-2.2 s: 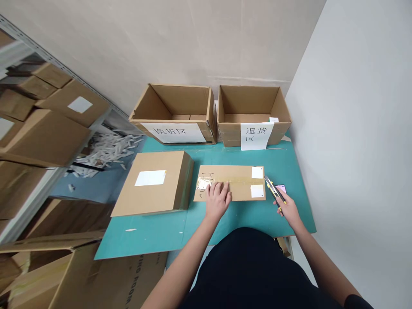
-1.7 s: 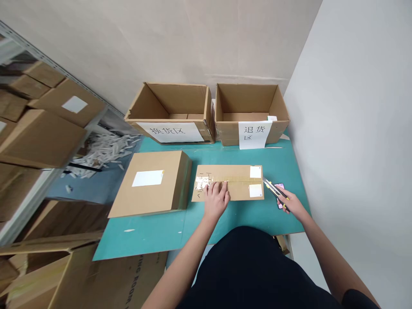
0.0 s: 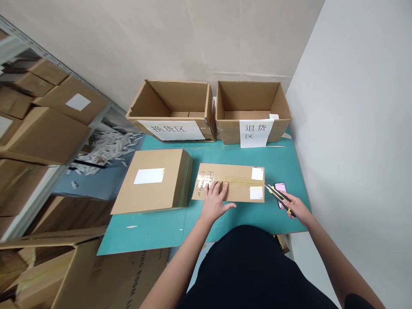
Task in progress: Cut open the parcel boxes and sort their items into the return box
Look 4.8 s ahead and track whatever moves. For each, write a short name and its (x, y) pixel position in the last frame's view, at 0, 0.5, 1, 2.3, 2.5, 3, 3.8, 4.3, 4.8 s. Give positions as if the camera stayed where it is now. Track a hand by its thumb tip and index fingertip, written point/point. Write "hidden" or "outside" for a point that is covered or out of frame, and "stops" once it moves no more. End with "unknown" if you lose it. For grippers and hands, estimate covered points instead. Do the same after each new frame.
small cardboard parcel box with handwriting: (229, 183) (230, 183) (229, 182) (229, 183) (229, 180) (229, 181) (230, 183) (236, 189) (237, 189)
yellow and black utility knife: (279, 197) (279, 199) (280, 207) (278, 196) (279, 206) (281, 207) (258, 157) (264, 190) (262, 152)
left hand: (234, 199)/(228, 183) (234, 200)/(228, 183) (235, 200)/(228, 183) (235, 200)/(227, 183) (234, 196)/(226, 181) (234, 198)/(227, 182) (229, 204)/(228, 195) (230, 188)/(230, 178) (252, 210)/(242, 188)
right hand: (281, 199)/(279, 190) (280, 203)/(278, 193) (284, 210)/(281, 200) (279, 200)/(277, 190) (280, 207)/(276, 197) (285, 209)/(280, 200) (262, 160)/(260, 161) (265, 194)/(264, 193) (262, 157)/(261, 155)

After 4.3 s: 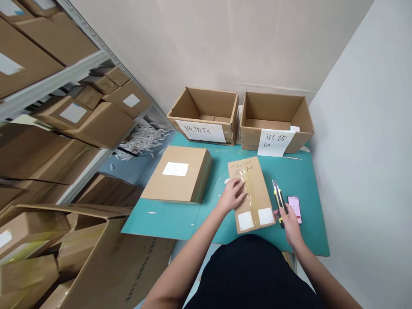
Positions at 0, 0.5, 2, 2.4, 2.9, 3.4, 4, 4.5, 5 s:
small cardboard parcel box with handwriting: (250, 194) (251, 195) (243, 189) stops
yellow and black utility knife: (279, 200) (281, 162) (292, 199) (291, 201) (291, 203) (291, 205) (290, 211) (293, 212) (291, 209)
left hand: (245, 192)/(246, 183) (263, 218)/(257, 195) (250, 210)/(252, 187) (252, 211)/(251, 187) stops
right hand: (279, 205)/(277, 204) (281, 166)/(279, 165) (293, 205)/(293, 199) (294, 207)/(293, 197) (294, 209)/(293, 199) (292, 212)/(291, 201) (292, 218)/(292, 207) (296, 218)/(295, 207) (292, 215)/(291, 205)

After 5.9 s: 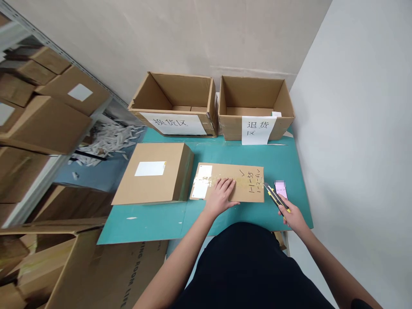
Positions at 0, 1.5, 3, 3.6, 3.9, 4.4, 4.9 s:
yellow and black utility knife: (276, 199) (284, 198) (277, 201) (286, 203) (282, 201) (280, 199) (280, 198)
right hand: (279, 205)/(277, 195) (287, 202)/(286, 192) (279, 208)/(279, 197) (286, 208)/(287, 198) (283, 206)/(284, 197) stops

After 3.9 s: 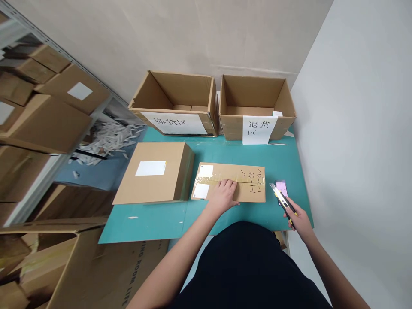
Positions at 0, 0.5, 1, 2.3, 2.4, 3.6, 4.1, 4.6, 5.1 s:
left hand: (238, 202)/(238, 184) (243, 198)/(237, 182) (244, 195)/(238, 182) (244, 198)/(240, 184) (244, 198)/(240, 183) (243, 198)/(238, 184) (243, 203)/(241, 184) stops

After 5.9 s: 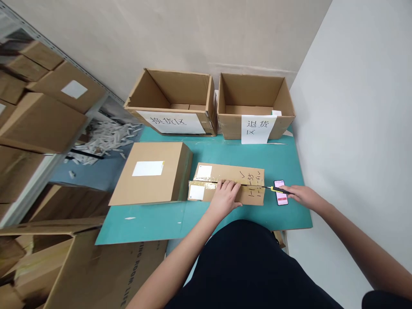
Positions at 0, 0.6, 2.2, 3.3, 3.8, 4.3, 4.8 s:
yellow and black utility knife: (281, 190) (282, 190) (265, 179) (266, 195) stops
left hand: (241, 204)/(242, 187) (241, 204)/(243, 185) (243, 203)/(242, 179) (235, 204)/(242, 201) (236, 209)/(239, 211) (238, 211)/(239, 215) (213, 199)/(213, 193)
right hand: (288, 196)/(279, 188) (284, 196)/(283, 186) (263, 186)/(264, 181) (249, 185)/(246, 169) (250, 180)/(244, 167) (251, 175)/(243, 166) (252, 161)/(251, 163)

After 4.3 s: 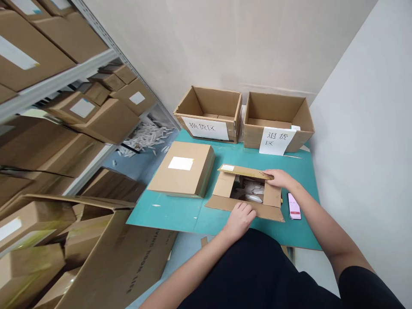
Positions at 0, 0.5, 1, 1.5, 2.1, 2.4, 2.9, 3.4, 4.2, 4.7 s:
small cardboard parcel box with handwriting: (248, 191) (249, 186) stops
left hand: (253, 212)/(254, 216) (231, 197)/(231, 192) (231, 197)/(225, 176) (233, 189)/(222, 170) (224, 181)/(221, 170) (220, 179)/(219, 171) (210, 177)/(214, 173) (226, 187)/(229, 181) (231, 193)/(235, 176) (237, 190)/(234, 168)
right hand: (267, 181)/(260, 172) (270, 168)/(268, 170) (270, 160)/(272, 160) (267, 168)/(263, 162) (261, 193)/(258, 193) (264, 188)/(266, 192) (290, 187)/(280, 182) (281, 196)/(282, 180) (251, 198)/(247, 180) (245, 189)/(238, 177)

